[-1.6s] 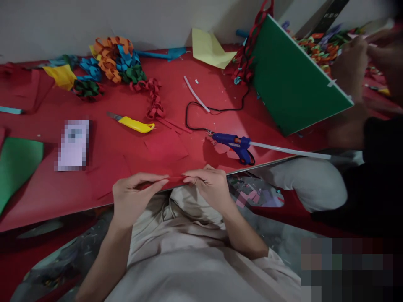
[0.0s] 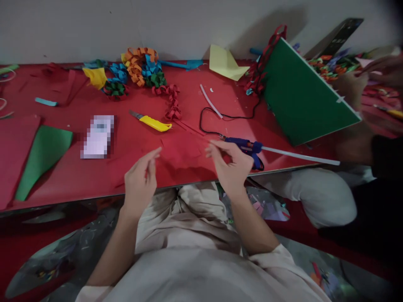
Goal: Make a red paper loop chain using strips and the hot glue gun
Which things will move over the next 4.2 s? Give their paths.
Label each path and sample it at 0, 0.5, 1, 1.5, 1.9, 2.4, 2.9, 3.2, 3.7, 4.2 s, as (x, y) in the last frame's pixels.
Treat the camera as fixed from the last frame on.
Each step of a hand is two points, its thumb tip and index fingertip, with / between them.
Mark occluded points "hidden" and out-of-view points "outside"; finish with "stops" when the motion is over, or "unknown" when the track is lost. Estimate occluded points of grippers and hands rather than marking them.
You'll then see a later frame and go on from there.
narrow folded red paper strip: (196, 132) (198, 118) stops
red paper piece: (183, 154) (181, 168) (188, 167) (184, 170) (183, 168) (179, 174) (181, 174) (187, 171) (186, 175) (186, 169)
left hand: (163, 164)/(166, 153) (171, 186)/(179, 179) (173, 166)/(170, 166) (174, 159)/(178, 157) (177, 157)/(173, 161) (177, 160)/(178, 162) (175, 160)/(178, 160) (181, 192)/(183, 169) (186, 182)/(182, 178) (182, 173)/(170, 150)
right hand: (209, 144)/(207, 140) (191, 183)/(185, 175) (197, 170)/(193, 165) (197, 165)/(186, 159) (188, 161)/(187, 157) (183, 164)/(181, 165) (188, 165)/(184, 166) (194, 161)/(191, 163) (190, 176)/(188, 157) (194, 169)/(189, 156)

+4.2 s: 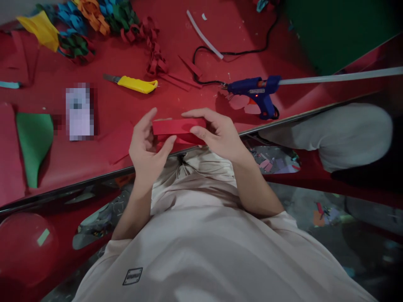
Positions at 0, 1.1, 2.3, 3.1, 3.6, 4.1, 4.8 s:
red paper piece: (179, 130) (176, 128) (176, 130) (173, 136) stops
left hand: (177, 137)/(156, 111) (168, 123)/(166, 127) (174, 128)/(170, 128) (165, 126)/(164, 137) (165, 128)/(161, 126) (164, 127)/(163, 130) (167, 130)/(169, 131)
right hand: (189, 128)/(182, 115) (181, 128)/(182, 119) (178, 131)/(181, 121) (176, 128)/(184, 133) (177, 126)/(188, 137) (176, 128)/(182, 132) (172, 129)/(175, 135)

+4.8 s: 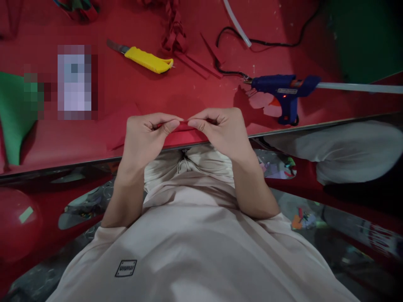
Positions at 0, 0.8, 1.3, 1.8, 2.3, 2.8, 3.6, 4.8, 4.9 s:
red paper piece: (184, 128) (182, 126) (182, 125) (181, 125) (182, 122) (181, 120) (177, 121) (179, 124) (179, 125)
left hand: (181, 120)/(182, 121) (179, 125)/(176, 121) (181, 122)/(176, 118) (174, 116)/(178, 120) (175, 117)/(173, 117) (179, 121)/(173, 113) (171, 119)/(170, 111) (176, 122)/(178, 120) (176, 123)/(178, 121)
right hand: (187, 120)/(188, 127) (195, 126)/(184, 126) (185, 122)/(182, 123) (185, 120)/(182, 125) (190, 116)/(190, 120) (185, 118)/(185, 114) (186, 116)/(183, 117) (180, 123)/(178, 119) (180, 122)/(178, 122)

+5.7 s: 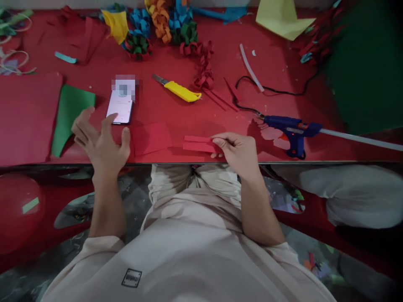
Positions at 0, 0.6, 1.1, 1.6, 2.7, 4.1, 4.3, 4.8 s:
red paper piece: (200, 144) (201, 144) (198, 153) (192, 154) (194, 148) (189, 144) (190, 145) (188, 148)
left hand: (129, 128)/(116, 113) (127, 127)/(116, 119) (197, 151)/(197, 153) (181, 151)/(190, 145) (127, 127)/(119, 116) (134, 128)/(123, 115) (133, 129)/(125, 117) (180, 155)/(177, 133)
right hand: (212, 137)/(210, 140) (211, 138)/(210, 141) (201, 148)/(198, 149) (202, 145)/(200, 150) (206, 139)/(205, 144) (199, 141)/(198, 139) (199, 141)/(198, 140) (197, 143)/(196, 141)

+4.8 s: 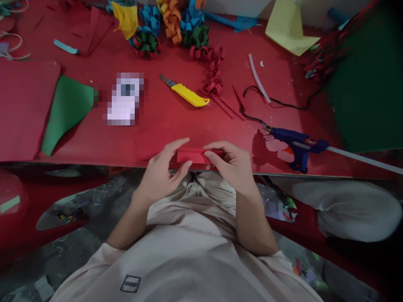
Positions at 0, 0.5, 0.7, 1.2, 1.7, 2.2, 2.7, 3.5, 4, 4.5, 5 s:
red paper piece: (195, 156) (202, 149) (207, 149) (212, 147) (212, 147) (207, 150) (202, 157) (201, 148) (202, 147) (205, 149) (208, 150)
left hand: (187, 163)/(185, 140) (192, 148)/(193, 149) (201, 157)/(201, 147) (129, 129)/(120, 113) (134, 133)/(126, 118) (147, 142)/(140, 120) (197, 161)/(199, 158) (200, 150)/(193, 140) (203, 144)/(196, 139) (206, 151)/(199, 146) (203, 152)/(202, 145)
right hand: (205, 152)/(203, 149) (211, 159)/(209, 152) (214, 156)/(211, 149) (222, 152)/(218, 149) (223, 152)/(219, 149) (218, 154)/(213, 151) (212, 163)/(206, 159) (210, 153)/(211, 142) (209, 150)/(207, 145) (209, 150)/(206, 145) (219, 155)/(208, 148)

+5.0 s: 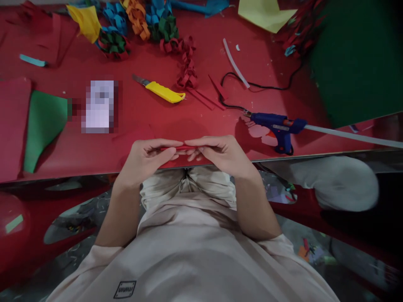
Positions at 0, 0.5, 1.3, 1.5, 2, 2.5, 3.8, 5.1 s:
red paper piece: (184, 147) (188, 145) (192, 144) (192, 147) (192, 152) (198, 147) (201, 137) (202, 135)
blue hot glue gun: (280, 126) (280, 126) (280, 126) (280, 126) (280, 126) (280, 126) (236, 145) (265, 130)
left hand: (179, 149)/(180, 142) (187, 147)/(186, 144) (181, 145)/(187, 141) (185, 160)/(190, 145) (176, 168)/(185, 151) (184, 147)/(186, 145) (195, 146)/(201, 140) (191, 148)/(199, 140)
right hand: (194, 150)/(184, 144) (192, 146)/(188, 144) (203, 142)/(201, 138) (196, 155)/(191, 139) (209, 153)/(204, 139) (213, 146)/(208, 143) (234, 156)/(235, 152) (261, 143)/(263, 136)

